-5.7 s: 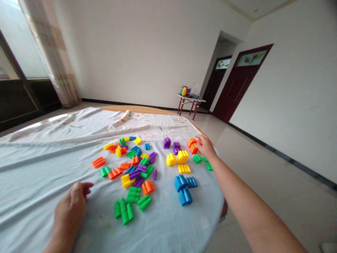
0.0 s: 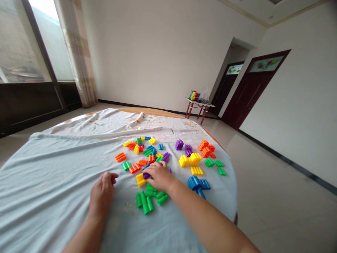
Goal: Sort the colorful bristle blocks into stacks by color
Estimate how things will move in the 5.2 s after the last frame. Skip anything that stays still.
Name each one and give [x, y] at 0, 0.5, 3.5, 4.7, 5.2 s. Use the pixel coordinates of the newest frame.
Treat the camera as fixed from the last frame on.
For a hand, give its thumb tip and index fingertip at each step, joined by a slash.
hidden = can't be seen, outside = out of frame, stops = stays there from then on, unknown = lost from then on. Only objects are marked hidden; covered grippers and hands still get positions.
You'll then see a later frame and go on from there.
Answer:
yellow bristle block: [141, 180] [135, 185] [156, 170] [135, 208] [154, 184]
large green bristle block: [144, 202] [144, 202] [144, 202] [135, 194] [135, 185]
green bristle block: [151, 190] [151, 190] [151, 190] [146, 187] [150, 177]
green bristle block: [162, 197] [162, 197] [162, 197] [153, 194] hidden
right hand: [149, 180]/[143, 175] [133, 194]/[130, 182] [154, 174]/[157, 163] [131, 219]/[128, 208] [150, 194]/[152, 179]

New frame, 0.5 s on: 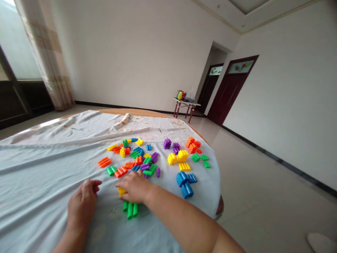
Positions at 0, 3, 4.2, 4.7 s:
yellow bristle block: [122, 190] [144, 172] [123, 214] [143, 186]
large green bristle block: [131, 209] [131, 209] [122, 199] [122, 190]
green bristle block: [140, 194] [140, 194] [133, 190] [138, 180]
green bristle block: [151, 199] [151, 199] [141, 196] hidden
right hand: [119, 200]/[116, 187] [142, 176]/[144, 165] [117, 225]/[113, 214] [138, 197]/[139, 182]

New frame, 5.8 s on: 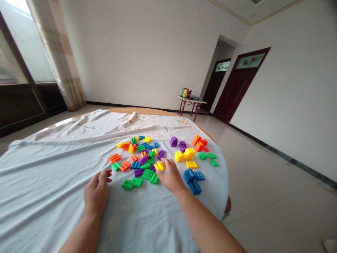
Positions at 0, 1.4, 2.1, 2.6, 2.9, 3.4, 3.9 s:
yellow bristle block: [160, 166] [180, 152] stops
right hand: [158, 172]/[159, 161] [184, 155]/[178, 149] [163, 155]/[159, 149] [139, 168]/[142, 158] [137, 166]/[138, 161] [129, 164]/[125, 158] [122, 179]/[121, 168]

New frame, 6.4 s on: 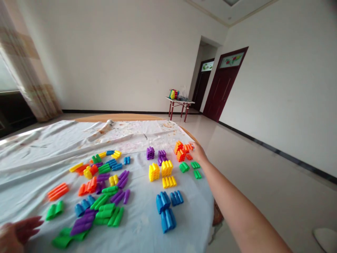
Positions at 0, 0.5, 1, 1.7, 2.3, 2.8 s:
orange bristle block: [91, 186] [91, 186] [91, 186] [91, 186] [89, 189] [102, 200]
right hand: [191, 150]/[188, 143] [191, 148]/[187, 143] [187, 144]/[182, 137] [103, 207]/[96, 203] [87, 196]/[85, 186] [96, 209]/[98, 192]

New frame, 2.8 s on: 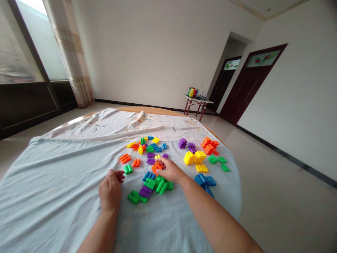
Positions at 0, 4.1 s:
right hand: [156, 172]/[154, 162] [167, 184]/[163, 176]

